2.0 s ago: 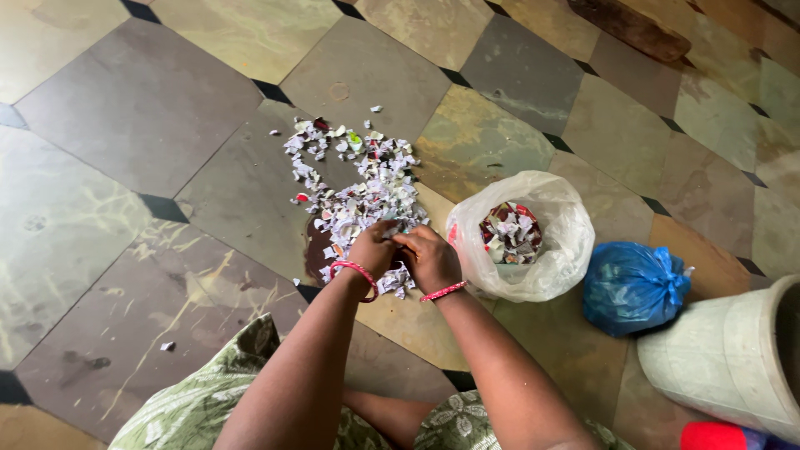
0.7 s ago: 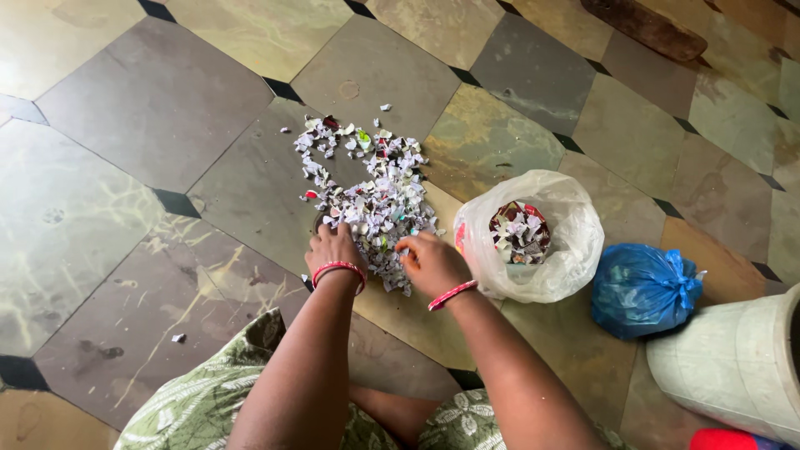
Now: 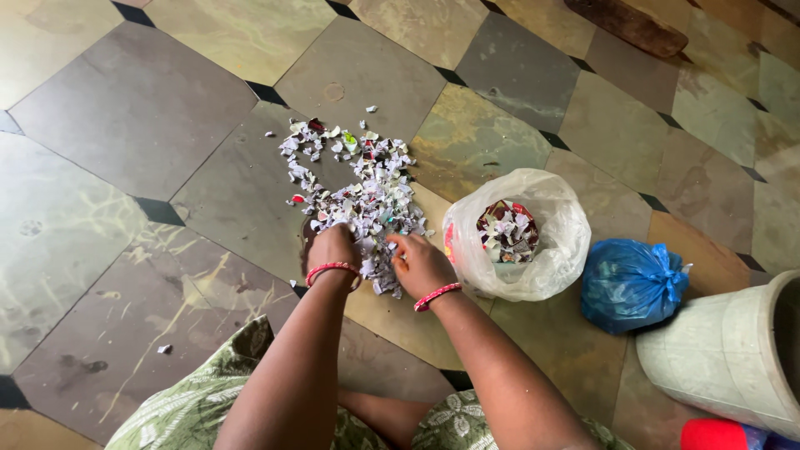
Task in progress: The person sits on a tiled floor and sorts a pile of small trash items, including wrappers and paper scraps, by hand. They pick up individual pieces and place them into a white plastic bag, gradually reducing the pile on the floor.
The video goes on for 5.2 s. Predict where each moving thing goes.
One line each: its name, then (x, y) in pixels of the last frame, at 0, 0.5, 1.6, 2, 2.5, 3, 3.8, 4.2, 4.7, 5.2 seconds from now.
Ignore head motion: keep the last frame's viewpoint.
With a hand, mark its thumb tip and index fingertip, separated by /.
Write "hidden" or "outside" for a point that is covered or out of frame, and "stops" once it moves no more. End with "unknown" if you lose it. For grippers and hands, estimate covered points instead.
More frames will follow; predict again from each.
small paper scrap: (391, 246) (400, 240) (400, 237) (406, 231) (396, 235) (405, 235) (490, 200) hidden hidden hidden
left hand: (350, 242)/(351, 239) (383, 243)/(383, 236) (386, 226)/(388, 231) (404, 235)/(403, 233) (397, 235)/(390, 239) (400, 235)/(404, 238) (329, 263)/(322, 258) (328, 267)/(321, 263) (336, 263)/(326, 261) (324, 247)/(323, 244)
right hand: (394, 259)/(389, 240) (404, 243)/(405, 237) (408, 240)/(404, 234) (413, 235)/(411, 228) (402, 250)/(400, 231) (408, 237)/(413, 231) (495, 196)/(489, 186) (382, 262)/(375, 258) (390, 260)/(384, 255) (388, 266)/(384, 260)

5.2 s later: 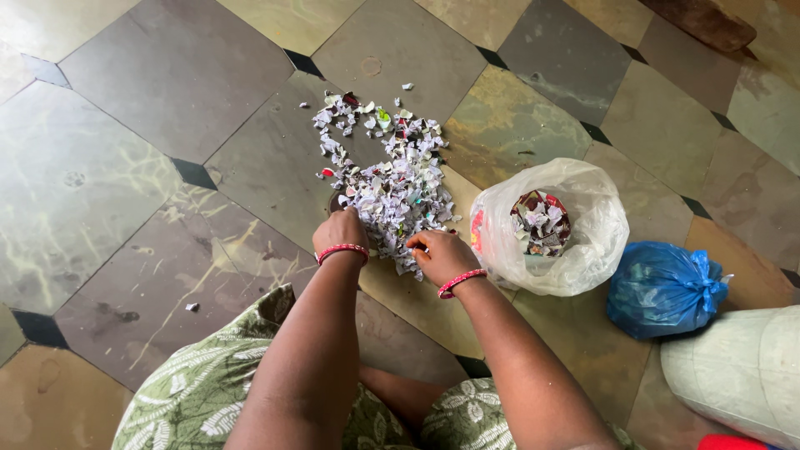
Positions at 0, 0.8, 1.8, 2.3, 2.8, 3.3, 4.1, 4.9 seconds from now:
small paper scrap: hidden (425, 231) (426, 226) (423, 218) (428, 215) (446, 213) (437, 215) (446, 208)
left hand: (353, 227)/(352, 224) (400, 248)/(378, 245) (421, 225)/(425, 225) (423, 221)/(422, 218) (426, 217)/(424, 216) (432, 215)/(431, 212) (432, 216)/(433, 213) (435, 206)/(436, 202)
right hand: (415, 252)/(411, 246) (434, 231)/(429, 227) (436, 227)/(429, 217) (435, 224)/(434, 214) (439, 225)/(436, 212) (445, 217)/(449, 210) (443, 219)/(448, 214) (451, 213)/(458, 209)

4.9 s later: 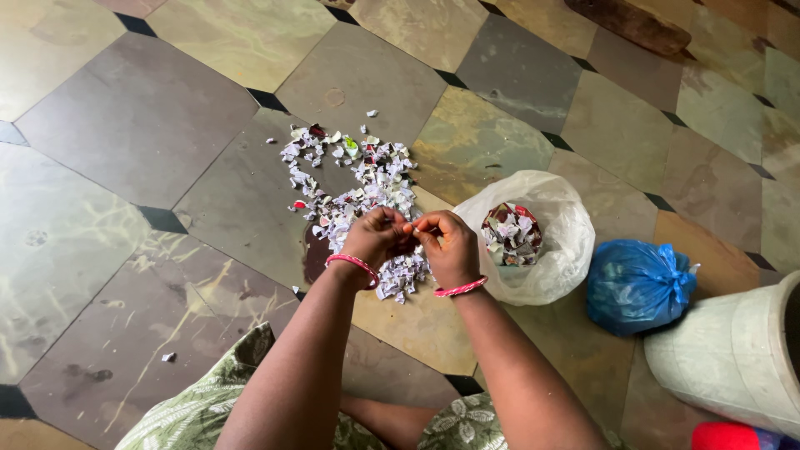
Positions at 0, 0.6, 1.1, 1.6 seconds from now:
small paper scrap: (412, 226) (554, 196) hidden hidden
left hand: (402, 225)/(403, 221) (350, 222)/(351, 214) (361, 217)/(353, 212) (382, 234)/(375, 229)
right hand: (417, 231)/(423, 226) (564, 197)/(552, 189) (413, 281)/(408, 249) (420, 251)/(416, 243)

